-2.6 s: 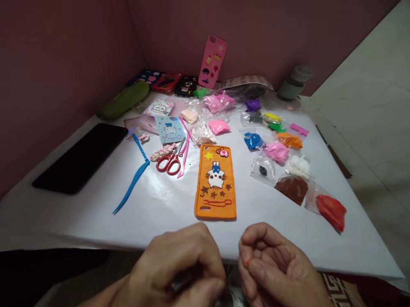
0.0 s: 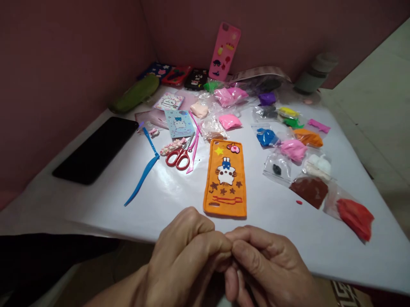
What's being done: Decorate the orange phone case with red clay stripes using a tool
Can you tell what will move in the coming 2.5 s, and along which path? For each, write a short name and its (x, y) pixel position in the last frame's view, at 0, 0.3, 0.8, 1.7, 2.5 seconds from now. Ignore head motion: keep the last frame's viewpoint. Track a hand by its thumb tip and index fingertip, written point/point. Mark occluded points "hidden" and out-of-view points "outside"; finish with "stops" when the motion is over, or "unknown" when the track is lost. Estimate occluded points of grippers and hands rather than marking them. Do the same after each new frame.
small red clay piece: (228, 245) (222, 237) hidden hidden hidden
left hand: (232, 250)/(225, 238) (206, 235)/(225, 240) (202, 228)/(219, 227) (221, 253)/(235, 278) (214, 255)/(214, 283)
right hand: (229, 236)/(217, 259) (234, 228)/(224, 255) (232, 232)/(226, 245) (235, 238)/(242, 292) (233, 241)/(240, 268)

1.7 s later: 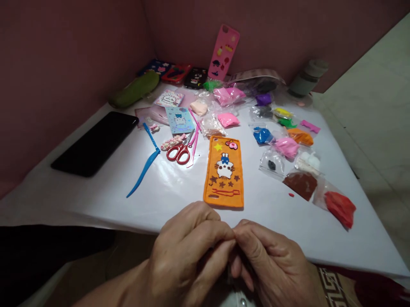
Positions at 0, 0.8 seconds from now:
left hand: (222, 236)/(234, 257) (214, 238)/(215, 261)
right hand: (234, 223)/(239, 272) (232, 226)/(238, 251)

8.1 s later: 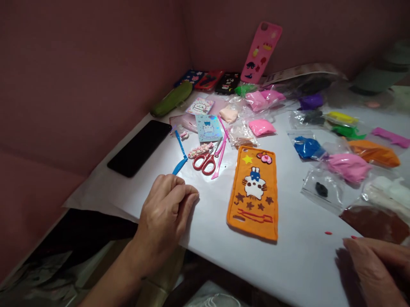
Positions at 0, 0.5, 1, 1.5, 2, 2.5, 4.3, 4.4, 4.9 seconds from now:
orange decorated phone case: (254, 192) (254, 192) (254, 192) (258, 196) (260, 191) (264, 189) (268, 192) stops
blue plastic sculpting knife: (178, 168) (178, 168) (178, 168) (178, 168) (178, 168) (178, 168) (178, 168) (176, 169) (155, 159)
left hand: (195, 192)/(197, 198) (196, 192)/(197, 196) (203, 199)/(199, 215) (233, 201)/(227, 211) (230, 200)/(228, 212) (227, 201)/(236, 211) (171, 171)/(163, 164) (177, 174)/(170, 166) (159, 174)/(161, 174)

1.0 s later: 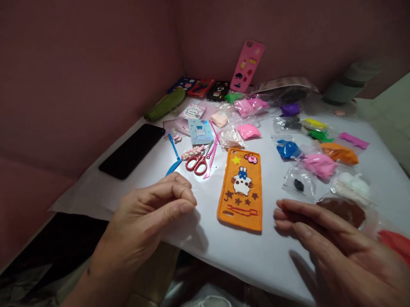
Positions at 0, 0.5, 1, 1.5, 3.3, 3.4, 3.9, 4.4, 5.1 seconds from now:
orange decorated phone case: (242, 188) (244, 192) (246, 188) (250, 187) (254, 188) (253, 188) (253, 189) (261, 183) (256, 179)
blue plastic sculpting knife: (172, 169) (172, 169) (172, 169) (172, 169) (172, 169) (170, 171) (149, 161) (208, 109) (207, 160)
left hand: (194, 196)/(191, 211) (222, 196)/(216, 207) (219, 196)/(218, 207) (217, 198)/(225, 207) (164, 173)/(157, 166) (170, 176)/(163, 168) (153, 176)/(155, 176) (208, 105)/(193, 122) (223, 181)/(218, 183)
right hand: (284, 225)/(278, 205) (266, 199)/(260, 188) (244, 207)/(245, 166) (246, 195)/(246, 165) (253, 193)/(253, 169) (254, 195)/(251, 171) (255, 198)/(250, 167) (266, 183)/(263, 164) (263, 184)/(257, 153)

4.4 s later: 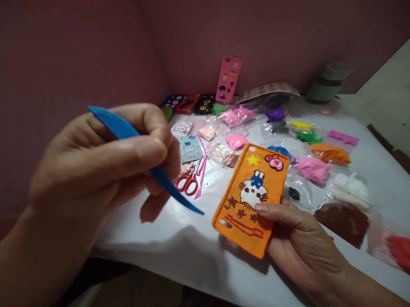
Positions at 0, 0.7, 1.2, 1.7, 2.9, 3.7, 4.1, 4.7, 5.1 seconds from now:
orange decorated phone case: (252, 199) (246, 192) stops
blue plastic sculpting knife: (149, 162) (188, 187) (194, 185) (196, 190) stops
left hand: (163, 145)/(155, 161) (209, 205)/(203, 209) (210, 200)/(209, 207) (212, 208)/(215, 214) stops
right hand: (254, 203)/(252, 178) (251, 203)/(246, 166) (249, 200)/(243, 169) (251, 201)/(242, 172) (252, 201)/(244, 166) (250, 200)/(242, 166) (252, 201)/(243, 168) (249, 200)/(241, 166) (247, 199)/(239, 166)

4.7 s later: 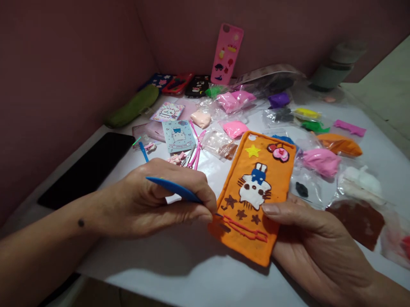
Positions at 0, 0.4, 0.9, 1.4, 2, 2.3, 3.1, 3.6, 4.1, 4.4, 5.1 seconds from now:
blue plastic sculpting knife: (183, 192) (184, 193) (183, 193) (184, 193) (185, 195) (185, 192) (184, 193) (185, 194) (184, 194) (182, 194) (203, 245)
left hand: (210, 215)/(208, 223) (211, 214)/(211, 221) (212, 219)/(214, 226) (216, 220)/(218, 227) (211, 219)/(215, 226) (208, 216)/(209, 226) (206, 221)/(207, 228) (207, 221)/(208, 228) (208, 220)/(209, 227) (212, 222)/(211, 228) (228, 258)/(256, 263)
right hand: (259, 203)/(244, 158) (256, 202)/(242, 157) (263, 206)/(245, 160) (264, 204)/(244, 159) (261, 205)/(246, 158) (265, 205)/(248, 159) (258, 203)/(242, 161) (261, 208)/(246, 165) (264, 205)/(247, 160) (261, 209)/(245, 161) (263, 210)/(249, 165)

